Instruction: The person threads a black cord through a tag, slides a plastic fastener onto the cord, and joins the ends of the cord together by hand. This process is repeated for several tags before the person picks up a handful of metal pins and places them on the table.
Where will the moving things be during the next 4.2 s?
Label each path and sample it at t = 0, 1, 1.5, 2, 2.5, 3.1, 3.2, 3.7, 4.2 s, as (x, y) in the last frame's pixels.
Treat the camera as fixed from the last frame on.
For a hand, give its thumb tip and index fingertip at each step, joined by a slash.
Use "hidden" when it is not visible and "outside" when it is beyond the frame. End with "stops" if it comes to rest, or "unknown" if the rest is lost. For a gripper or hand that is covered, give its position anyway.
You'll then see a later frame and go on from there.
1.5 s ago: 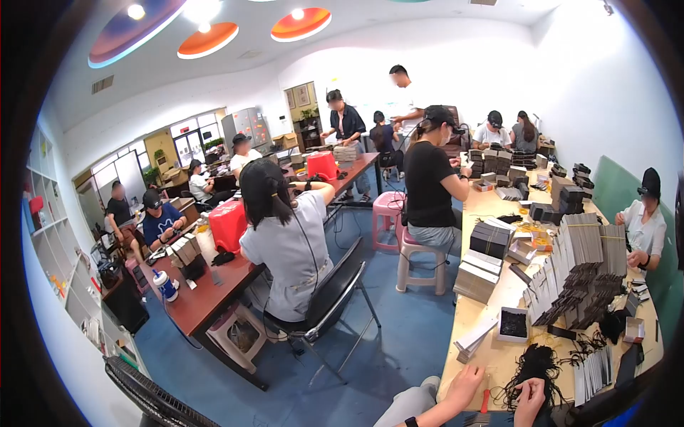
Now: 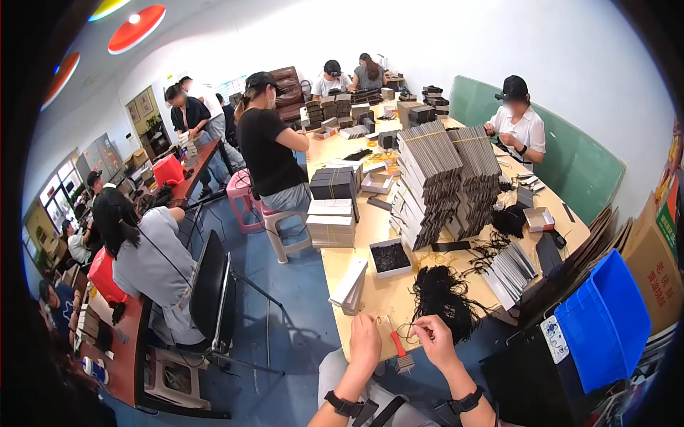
black cord: (404, 330) (393, 344) (396, 349) (398, 347) (371, 336) (388, 355) (400, 361) (410, 383) (414, 385)
left hand: (375, 324)/(371, 322) (390, 349)/(379, 342) (394, 351)/(383, 343) (395, 352)/(395, 348) (316, 335)/(321, 336) (358, 366)/(360, 368) (383, 375)/(385, 376) (401, 376)/(403, 376) (408, 387)/(410, 386)
right hand: (418, 327)/(418, 324) (402, 344)/(402, 334) (400, 345)/(401, 341) (401, 346)/(402, 345) (423, 334)/(421, 332) (417, 351)/(415, 346) (414, 350)/(416, 348) (416, 389)/(414, 383) (420, 378)/(422, 380)

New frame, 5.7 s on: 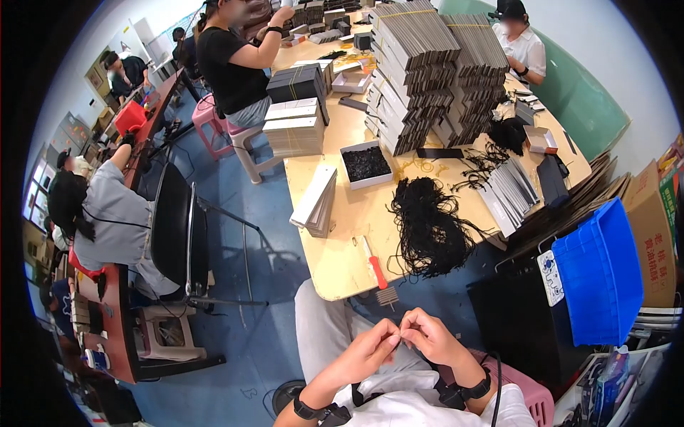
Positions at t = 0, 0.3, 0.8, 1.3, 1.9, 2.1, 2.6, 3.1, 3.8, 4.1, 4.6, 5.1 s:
black cord: (401, 337) (404, 342) (398, 327) (392, 331) (389, 329) (388, 326) (389, 317) (387, 309) (388, 311) (387, 310) (389, 310) (391, 315)
left hand: (399, 339)/(398, 341) (399, 341)/(398, 341) (384, 328)/(391, 328) (399, 335)/(399, 331) (385, 331)/(389, 330) (385, 329)/(390, 329) (386, 320)/(391, 318) (391, 314)/(390, 308) (389, 311)/(386, 305) (390, 312)/(392, 310) (392, 312)/(393, 308) (394, 316)/(394, 313)
right hand: (401, 331)/(405, 330) (406, 336)/(409, 334) (405, 325)/(409, 323) (402, 326)/(404, 326) (397, 323)/(400, 321) (396, 325)/(400, 321) (399, 321)/(401, 312) (399, 312)/(401, 305) (401, 310)/(404, 307) (400, 313)/(399, 306) (404, 315)/(400, 305) (411, 312)/(409, 308)

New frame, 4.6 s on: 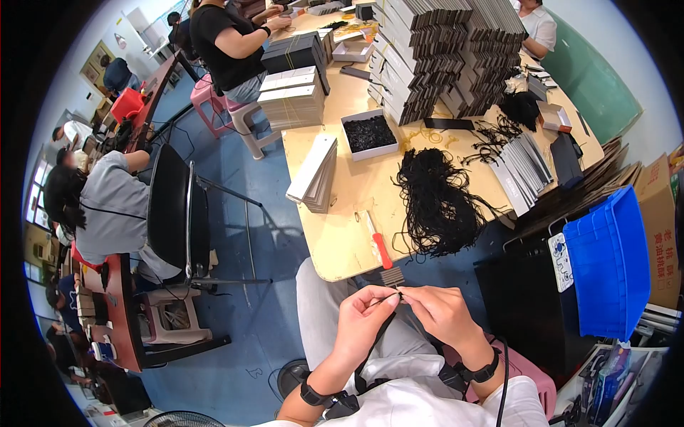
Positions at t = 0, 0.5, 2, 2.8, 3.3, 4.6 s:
black cord: (393, 295) (395, 299) (398, 308) (408, 310) (414, 301) (405, 295)
left hand: (397, 296)/(397, 292) (399, 300)/(399, 297) (367, 306)/(365, 301) (375, 312)/(370, 309) (383, 301)/(375, 290) (384, 291)/(390, 286)
right hand: (410, 300)/(405, 289) (417, 296)/(415, 292) (431, 312)/(430, 308) (447, 306)/(446, 305) (446, 297)/(445, 296) (420, 302)/(418, 302)

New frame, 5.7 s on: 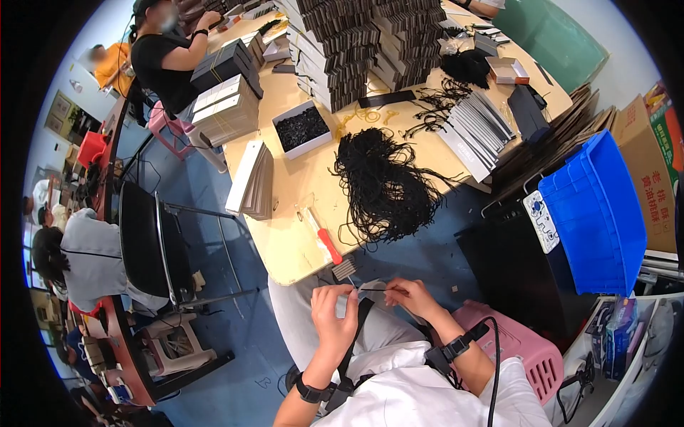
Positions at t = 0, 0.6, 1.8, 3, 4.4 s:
black cord: (372, 290) (375, 292) (375, 312) (429, 105) hidden
gray paper tag: hidden hidden (370, 319) (439, 136) hidden
left hand: (353, 293)/(350, 291) (351, 297)/(347, 295) (368, 322)/(366, 316) (305, 267)/(301, 251) (295, 245)/(293, 245)
right hand: (389, 292)/(387, 292) (400, 295)/(398, 292) (368, 338)/(356, 308) (443, 158)/(454, 131) (319, 223)/(315, 217)

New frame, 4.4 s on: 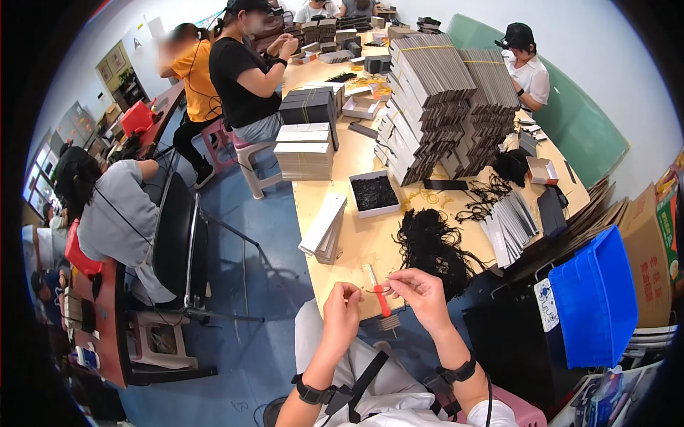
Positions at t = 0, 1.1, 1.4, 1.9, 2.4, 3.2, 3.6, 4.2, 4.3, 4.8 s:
black cord: (373, 290) (374, 318) (375, 318) (379, 320) (376, 309) (393, 335) (405, 351) (405, 362) stops
left hand: (357, 293)/(354, 292) (366, 324)/(360, 320) (369, 325)/(361, 323) (378, 327)/(373, 319) (345, 303)/(342, 307) (390, 344)/(391, 343) (397, 354)/(394, 353) (397, 363)/(397, 360) stops
right hand: (394, 280)/(391, 275) (384, 324)/(380, 309) (385, 322)/(383, 308) (384, 324)/(383, 321) (412, 316)/(407, 313) (402, 337)/(409, 336) (411, 346)/(407, 334) (404, 355)/(400, 350) stops

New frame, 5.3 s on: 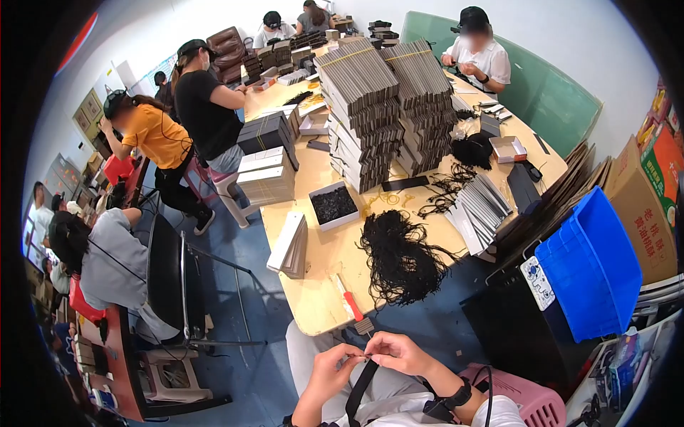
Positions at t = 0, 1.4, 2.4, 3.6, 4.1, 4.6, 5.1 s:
black cord: (363, 357) (376, 362) (364, 360) (382, 357) (384, 364) (381, 355) (382, 348)
left hand: (361, 358)/(360, 355) (370, 365)/(369, 363) (357, 356)/(356, 354) (381, 354)/(385, 353) (383, 361)/(386, 363) (379, 352)/(383, 354) (371, 349)/(371, 349)
right hand: (373, 356)/(368, 354) (381, 354)/(378, 352) (373, 361)/(371, 357) (386, 354)/(385, 350) (387, 359)/(387, 358) (384, 349)/(384, 349) (386, 340)/(387, 339)

